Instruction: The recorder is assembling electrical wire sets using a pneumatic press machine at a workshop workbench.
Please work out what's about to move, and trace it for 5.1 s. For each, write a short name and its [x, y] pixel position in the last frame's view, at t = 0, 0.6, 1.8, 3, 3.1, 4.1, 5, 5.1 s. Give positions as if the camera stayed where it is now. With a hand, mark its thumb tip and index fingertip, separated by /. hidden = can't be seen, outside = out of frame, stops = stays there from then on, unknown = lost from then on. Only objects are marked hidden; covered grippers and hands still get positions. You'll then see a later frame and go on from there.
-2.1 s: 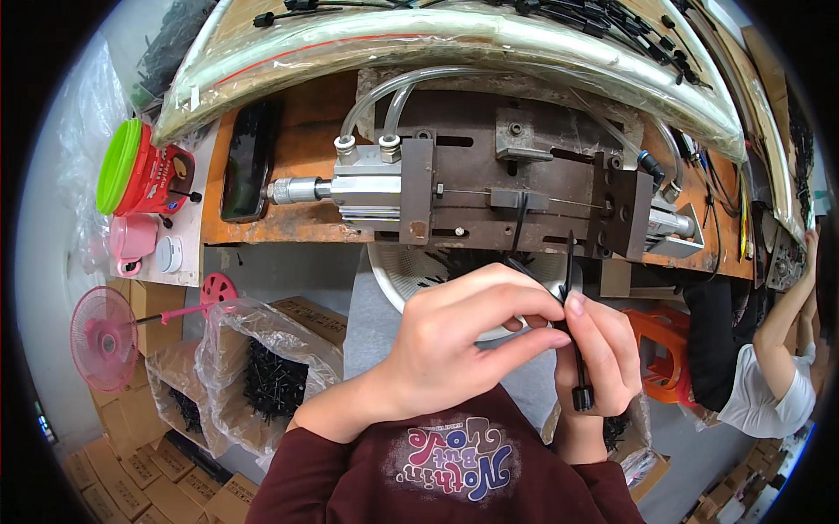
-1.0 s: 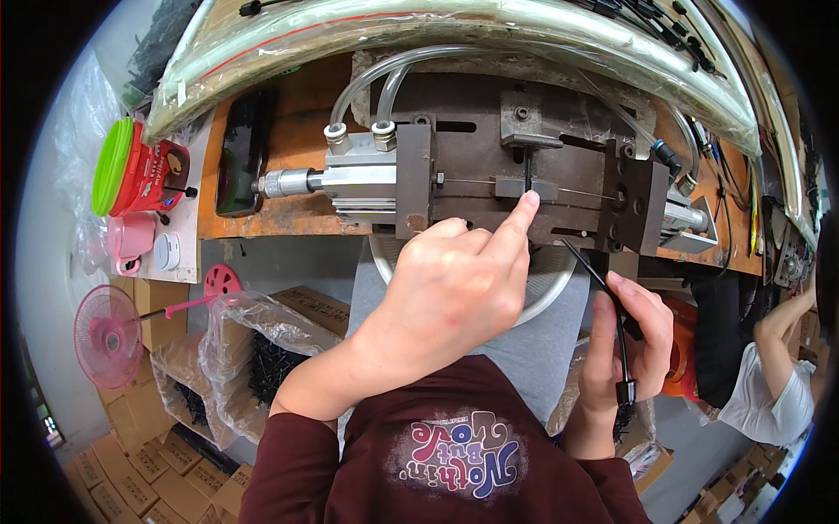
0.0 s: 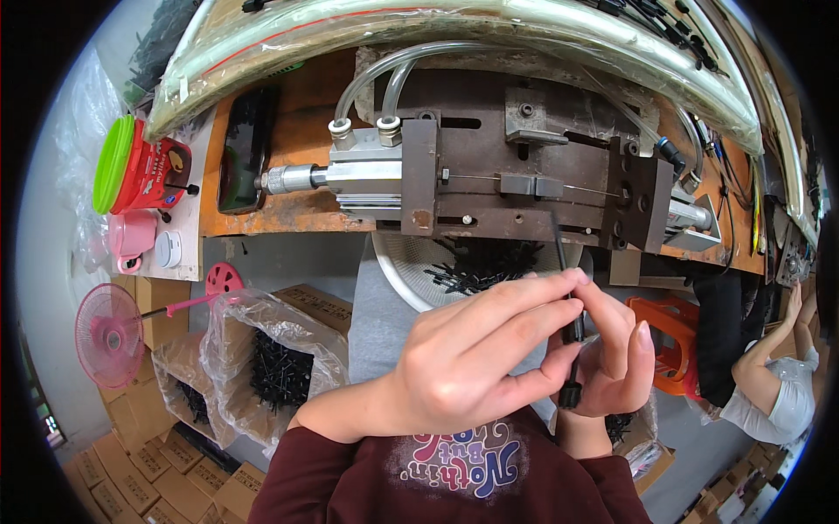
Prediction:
black mascara wand: [569, 314] [535, 183] hidden hidden hidden hidden hidden hidden
black mascara wand: [608, 354] [642, 337] [538, 177] hidden hidden hidden hidden hidden
left hand: [557, 343]/[573, 297] [520, 269]/[530, 240] outside [437, 471]/[461, 438] [448, 460]/[472, 428] [473, 401]/[498, 369] [472, 392]/[495, 360] [474, 392]/[497, 361]
right hand: [568, 321]/[603, 292] [594, 423]/[661, 277] [525, 258]/[535, 243] outside outside outside outside outside

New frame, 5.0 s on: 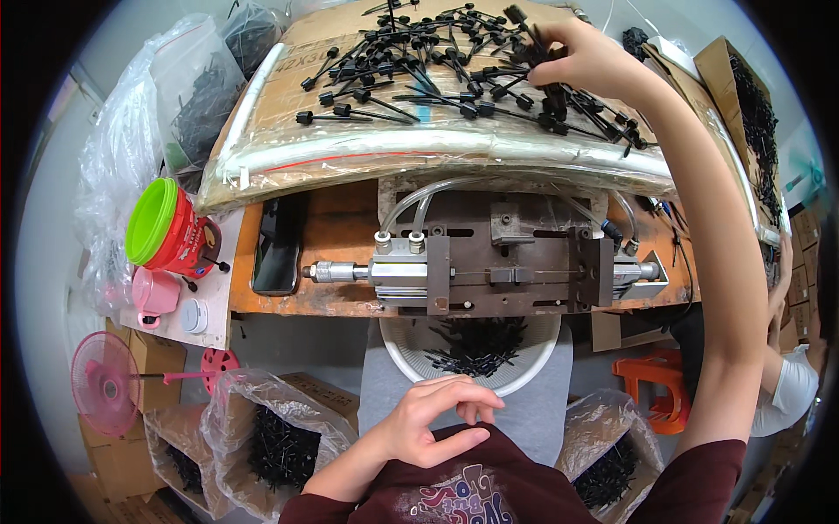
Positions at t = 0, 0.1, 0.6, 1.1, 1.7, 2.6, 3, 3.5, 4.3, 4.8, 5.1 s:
bunch of black mascara wands: [545, 65] [552, 58] [601, 30] [619, 29] [537, 311] [615, 303] [605, 317] [598, 343] [598, 336] [595, 338] [592, 342]
black mascara wand: hidden hidden hidden hidden hidden [512, 270] [511, 269] [517, 300] hidden hidden hidden
black mascara wand: hidden hidden hidden hidden hidden hidden hidden hidden [511, 271] [512, 268] [511, 292]
left hand: [481, 432]/[496, 402] [482, 432]/[498, 403] [488, 434]/[506, 405] [493, 428]/[508, 404] [534, 397]/[525, 350] [512, 335]/[511, 316] [510, 332]/[511, 314] [534, 394]/[550, 357] [507, 335]/[512, 316] [512, 342]/[516, 315] [526, 397]/[544, 372]
right hand: [534, 78]/[533, 62] [533, 62]/[535, 54] [592, 20]/[596, 21] [617, 17]/[611, 20] [532, 342]/[534, 323] [622, 306]/[634, 300] [613, 316]/[623, 306] [578, 349]/[587, 321] [605, 330]/[615, 310] [603, 330]/[613, 310] [590, 337]/[596, 313]

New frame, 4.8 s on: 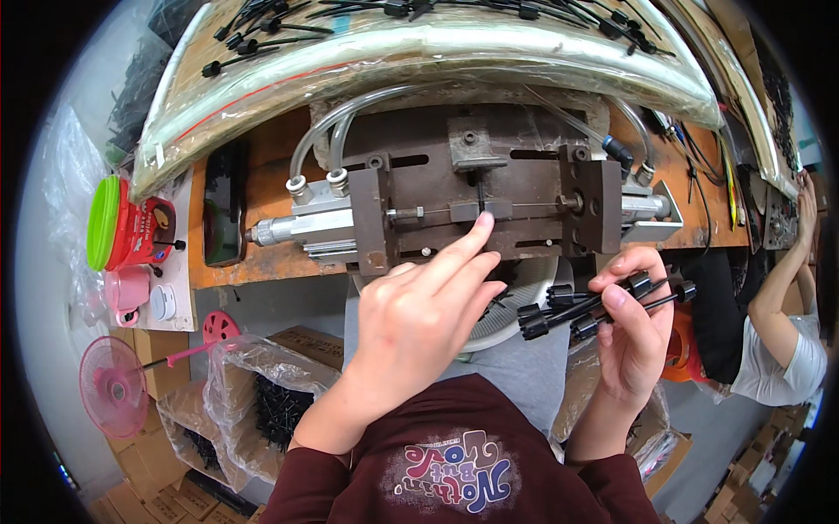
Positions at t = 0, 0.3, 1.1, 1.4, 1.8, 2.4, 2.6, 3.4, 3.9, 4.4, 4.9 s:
bunch of black mascara wands: [596, 305] [593, 311] [604, 304] [601, 304] [598, 314] [619, 295] [615, 297] [634, 291] [627, 321] [572, 346] [610, 328]
black mascara wand: [481, 203] [480, 236] hidden hidden hidden hidden hidden hidden hidden hidden hidden
black mascara wand: hidden hidden hidden hidden [545, 345] [483, 204] [482, 203] hidden hidden hidden hidden
black mascara wand: hidden hidden hidden hidden hidden hidden hidden hidden hidden [505, 261] [481, 202]
left hand: [489, 298]/[491, 265] [505, 374]/[526, 347] [489, 286]/[488, 262] [489, 291]/[491, 262] [500, 393]/[516, 326] [488, 286]/[488, 261] [488, 285]/[490, 259] [481, 303]/[485, 276] [485, 285]/[487, 256] [510, 336]/[509, 306] [487, 285]/[489, 259]
right hand: [609, 288]/[622, 261] [591, 298]/[600, 264] [629, 280]/[632, 259] [625, 281]/[627, 260] [617, 286]/[612, 262] [639, 272]/[637, 252] [635, 273]/[633, 253] [648, 281]/[646, 250] [594, 301]/[625, 286] [542, 307]/[556, 285] [573, 298]/[605, 261]

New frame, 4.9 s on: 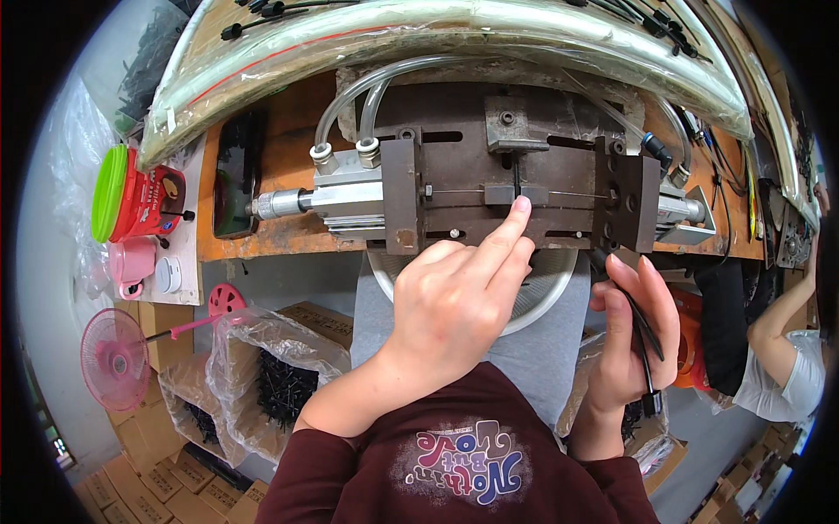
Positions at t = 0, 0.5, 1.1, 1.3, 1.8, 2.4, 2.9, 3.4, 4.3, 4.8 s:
black mascara wand: [516, 186] [516, 225] hidden hidden hidden hidden hidden hidden hidden hidden
black mascara wand: hidden hidden [656, 306] [657, 324] [635, 323] [509, 189] [517, 179] [520, 182] hidden hidden
small bunch of black mascara wands: hidden hidden hidden hidden hidden outside outside outside [611, 65] [563, 239]
left hand: [513, 273]/[519, 246] [555, 361]/[567, 311] [508, 282]/[516, 258] [509, 272]/[517, 247] [565, 362]/[575, 298] [499, 289]/[508, 266] [510, 267]/[515, 249] [525, 287]/[530, 247] [576, 118]/[576, 63] [535, 276]/[557, 253]
right hand: [601, 294]/[637, 259] [569, 318]/[597, 291] [681, 296]/[616, 271] [709, 305]/[611, 288] [612, 272]/[623, 248] outside outside outside [627, 71]/[643, 8] [550, 304]/[563, 282]

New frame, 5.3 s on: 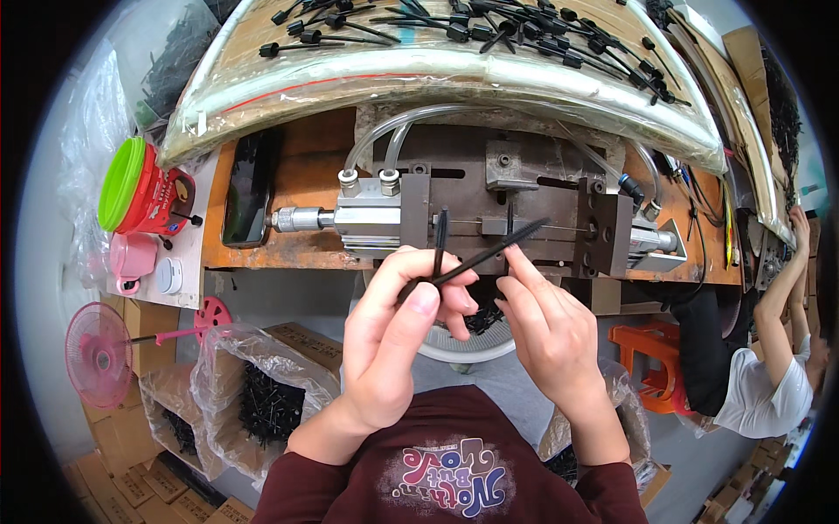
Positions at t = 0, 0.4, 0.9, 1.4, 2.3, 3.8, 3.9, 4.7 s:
small bunch of black mascara wands: [452, 265] [465, 254] [551, 283] [508, 267] [508, 248] hidden hidden hidden
black mascara wand: [510, 229] [508, 221] [506, 246] hidden hidden hidden hidden hidden
black mascara wand: hidden hidden hidden [509, 225] [498, 212] hidden hidden hidden
bunch of black mascara wands: hidden hidden hidden hidden [538, 19] [607, 132] [589, 167] [527, 289]
left hand: [428, 292]/[463, 268] [435, 296]/[456, 234] [514, 336]/[502, 247] [476, 340]/[481, 249] [494, 308]/[502, 277] [533, 313]/[478, 152] [534, 317]/[472, 142] [504, 316]/[520, 247]
right hand: [512, 310]/[514, 285] [510, 300]/[512, 277] [521, 339]/[528, 306] [510, 309]/[509, 276] [562, 50]/[554, 3] [649, 96]/[615, 60] [642, 132]/[606, 93] [517, 303]/[525, 266]

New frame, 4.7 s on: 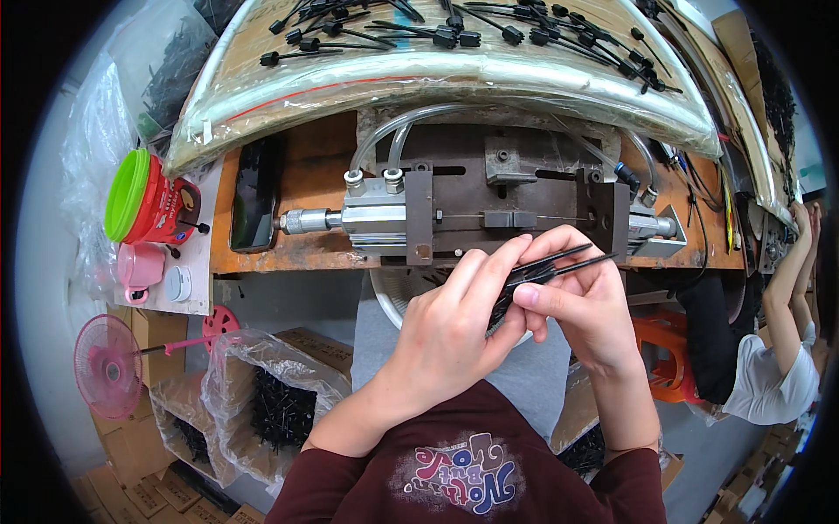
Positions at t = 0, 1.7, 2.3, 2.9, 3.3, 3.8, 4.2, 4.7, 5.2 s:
bunch of black mascara wands: [531, 278] [417, 258] [397, 336] [384, 324] [402, 329] [415, 326] [419, 294] [428, 316] [437, 299]
black mascara wand: hidden [513, 218] [514, 235] [506, 296] [500, 331] [498, 319] [488, 325] [497, 360] [518, 244]
left hand: [509, 306]/[522, 238] [402, 284]/[445, 252] [421, 343]/[422, 377] [407, 321]/[434, 345] [430, 326]/[453, 336] [445, 330]/[470, 327] [452, 295]/[481, 288] [488, 313]/[500, 318] [450, 295]/[485, 304]
right hand: [521, 291]/[527, 256] [521, 281]/[520, 265] [515, 288]/[521, 276] [472, 308]/[471, 302] [485, 370]/[487, 363] [495, 366]/[505, 349] [496, 383]/[505, 358] [501, 418]/[509, 393] [520, 294]/[528, 277]

